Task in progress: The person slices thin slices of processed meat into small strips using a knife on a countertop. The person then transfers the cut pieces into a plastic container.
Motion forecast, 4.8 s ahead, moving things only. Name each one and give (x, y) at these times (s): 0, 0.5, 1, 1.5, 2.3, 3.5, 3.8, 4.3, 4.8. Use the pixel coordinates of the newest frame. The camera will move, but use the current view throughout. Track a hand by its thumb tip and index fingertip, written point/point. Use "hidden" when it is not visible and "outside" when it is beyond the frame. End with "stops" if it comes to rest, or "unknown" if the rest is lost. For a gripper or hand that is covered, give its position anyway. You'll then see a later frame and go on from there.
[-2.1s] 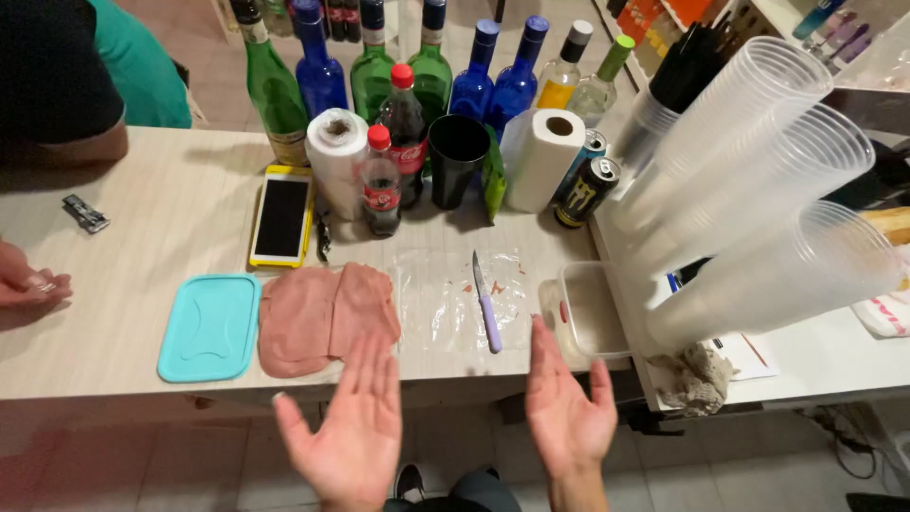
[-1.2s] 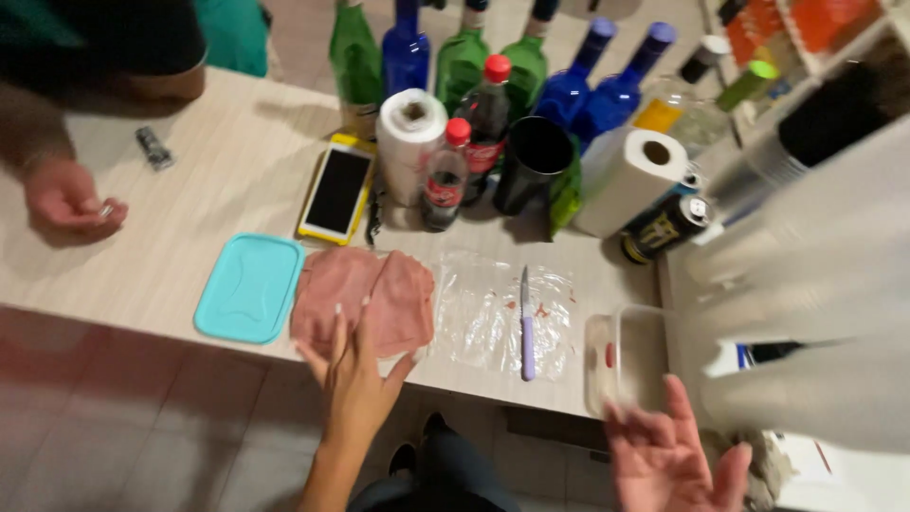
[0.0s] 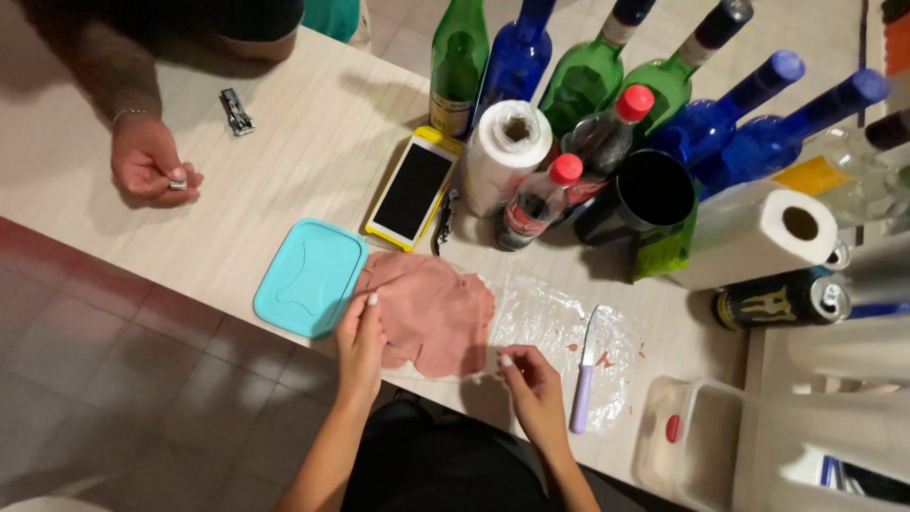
knife with lavender handle: (586, 370) (586, 370) (586, 370) (586, 370) (642, 382) (639, 389) stops
thin ham slice: (424, 306) (466, 294) (545, 367) (548, 347) stops
thin ham slice: hidden hidden hidden hidden (460, 322) (443, 308) (458, 328) (485, 393) (551, 390)
left hand: (373, 299)/(385, 303) (457, 315)/(470, 288) (513, 358)/(537, 336) (519, 317)/(531, 299) (426, 321)/(434, 305) (435, 322)/(442, 296) (439, 353)/(433, 350) (465, 382)/(449, 372) (537, 378)/(530, 365)
right hand: (502, 358)/(499, 357) (475, 328)/(479, 278) (575, 400)/(574, 390) (587, 376)/(610, 361) (588, 394)/(605, 382) (450, 317)/(457, 309) (487, 341)/(476, 337) (512, 398)/(511, 397) (591, 398)/(608, 412)

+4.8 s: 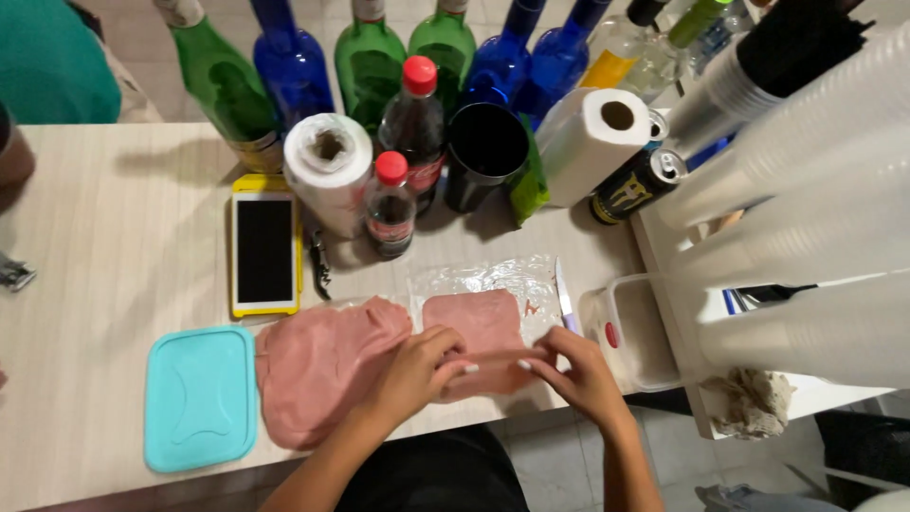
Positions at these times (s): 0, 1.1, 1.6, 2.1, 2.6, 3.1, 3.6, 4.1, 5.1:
thin ham slice: (492, 370) (475, 326) (475, 326) (475, 326) (475, 326) (475, 326) (475, 326) (475, 326) hidden
thin ham slice: hidden (359, 358) (359, 358) (351, 360) (352, 360) (346, 360) (343, 361) (376, 351) (476, 323)
left hand: (472, 369)/(460, 361) (319, 366)/(310, 351) (317, 388)/(308, 374) (329, 404)/(323, 388) (333, 405)/(328, 387) (322, 405)/(317, 391) (320, 405)/(317, 391) (354, 356)/(364, 329) (430, 317)/(425, 309)
right hand: (524, 363)/(544, 367) (425, 365)/(417, 350) (356, 408)/(360, 397) (358, 410)/(353, 398) (363, 419)/(357, 399) (346, 410)/(354, 402) (345, 410)/(350, 402) (391, 356)/(381, 349) (520, 299)/(521, 276)

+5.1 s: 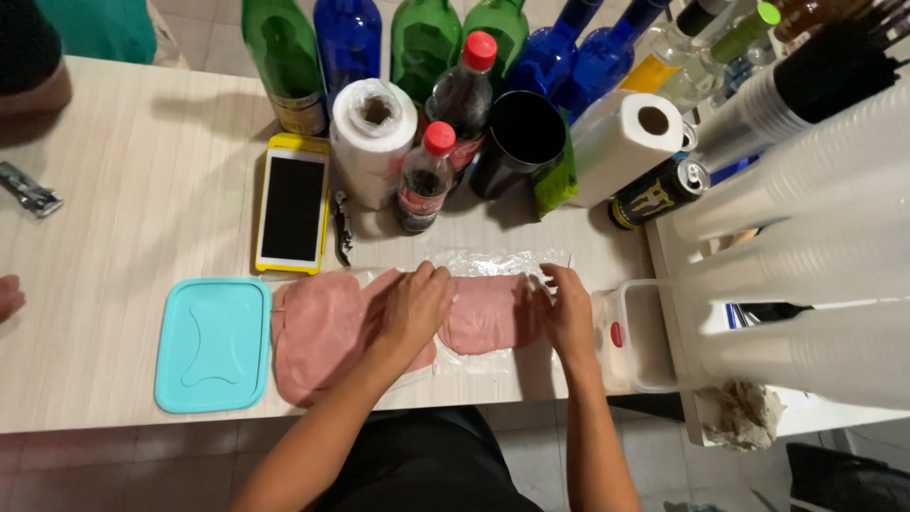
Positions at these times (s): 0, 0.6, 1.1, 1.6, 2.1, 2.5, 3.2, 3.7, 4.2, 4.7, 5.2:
thin ham slice: hidden (376, 332) (376, 332) (376, 332) (334, 329) (331, 317) (512, 327) (485, 325) stops
left hand: (447, 297)/(443, 289) (340, 379)/(336, 362) (347, 373)/(352, 375) (355, 387)/(355, 386) (309, 336)/(313, 327) (289, 301)/(309, 286) (462, 334)/(485, 312) (395, 309)/(396, 296) (338, 315)/(335, 300) (353, 311)/(360, 309) (353, 303)/(358, 306)
right hand: (537, 290)/(541, 267) (418, 363)/(409, 348) (401, 380)/(395, 368) (417, 386)/(409, 373) (344, 354)/(331, 301) (329, 305)/(329, 283) (557, 310)/(552, 317) (536, 306)/(573, 272) (405, 304)/(416, 279) (395, 286)/(407, 280) (377, 317)/(377, 304)

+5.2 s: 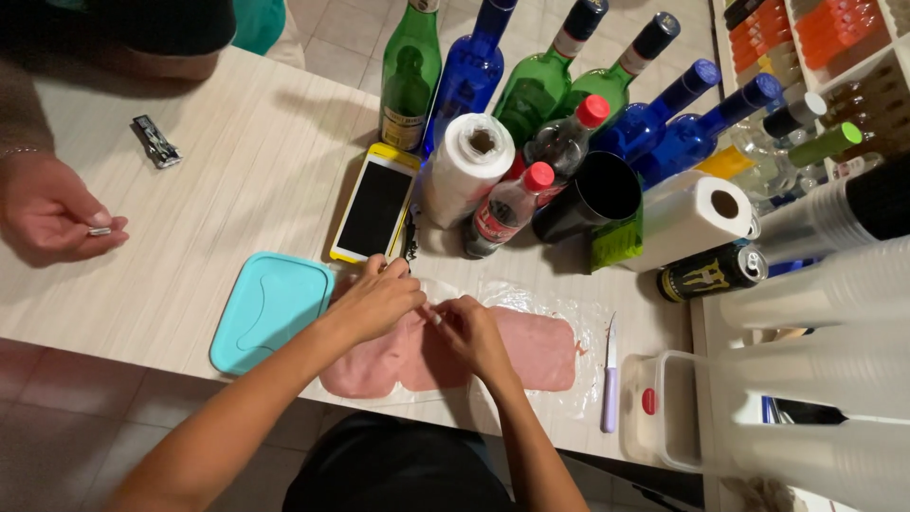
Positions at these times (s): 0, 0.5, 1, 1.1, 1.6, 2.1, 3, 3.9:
thin ham slice: (434, 348) (437, 344) (439, 343) (444, 343) (505, 369) (557, 389) (535, 350) (549, 369)
left hand: (409, 305)/(413, 309) (419, 307)/(419, 310) (406, 309)/(404, 317) (405, 315)/(406, 319) (444, 338)/(447, 324) (510, 395)/(506, 382) (509, 340)/(504, 316) (542, 357)/(539, 362)
right hand: (432, 322)/(434, 311) (441, 313)/(444, 307) (463, 316)/(460, 311) (466, 320)/(463, 318) (534, 362)/(526, 372) (601, 400)/(602, 395) (581, 369)/(594, 357) (572, 352)/(568, 344)

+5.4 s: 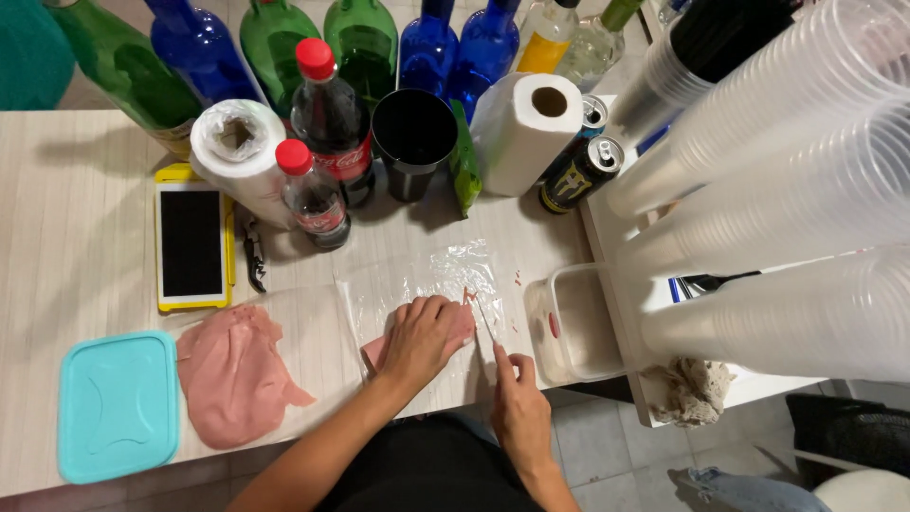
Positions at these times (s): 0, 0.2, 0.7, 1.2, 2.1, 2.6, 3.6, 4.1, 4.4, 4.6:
knife with lavender handle: (493, 341) (491, 345) (483, 344) (489, 359) (488, 356) (485, 343) (483, 349) (484, 353) (472, 333) (487, 358)
left hand: (464, 342)/(453, 313) (467, 346)/(468, 315) (469, 338)/(467, 321) (470, 338)/(466, 326) (468, 337)/(464, 324) (464, 336)/(462, 316) stops
right hand: (508, 383)/(498, 346) (505, 393)/(493, 350) (499, 392)/(486, 347) (507, 410)/(492, 362) (505, 394)/(492, 360) (507, 388)/(488, 347) (508, 395)/(490, 354) (504, 390)/(487, 354) (498, 378)/(474, 336) (514, 403)/(492, 363)

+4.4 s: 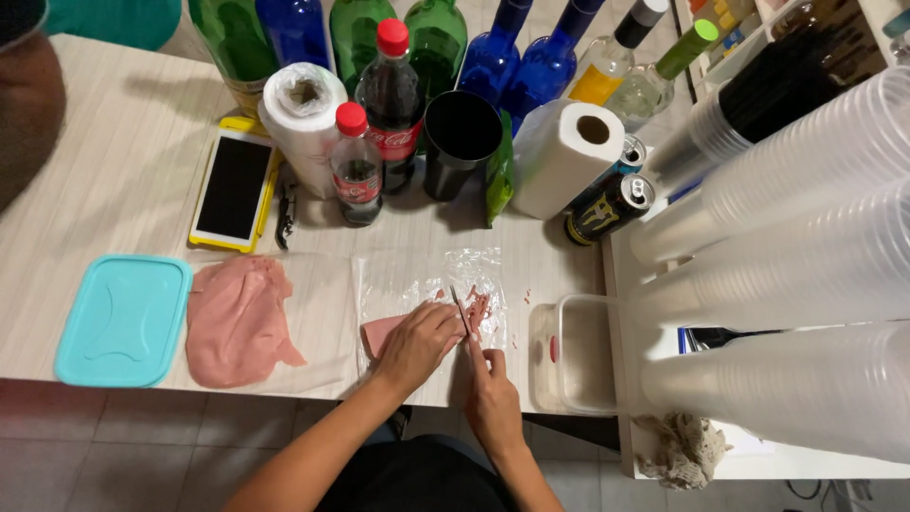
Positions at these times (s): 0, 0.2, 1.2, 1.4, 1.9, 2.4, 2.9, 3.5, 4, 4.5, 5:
knife with lavender handle: (471, 337) (479, 366) (474, 361) (486, 368) (467, 339) (482, 364) (469, 343) (481, 365) (462, 334) (473, 359) (460, 338)
right hand: (486, 388)/(472, 339) (496, 417)/(484, 371) (489, 412)/(477, 364) (500, 413)/(491, 372) (473, 402)/(470, 339) (496, 417)/(488, 369) (482, 400)/(470, 342) (494, 410)/(487, 368) (474, 379)/(465, 337) (487, 413)/(479, 362) (472, 386)/(462, 342)

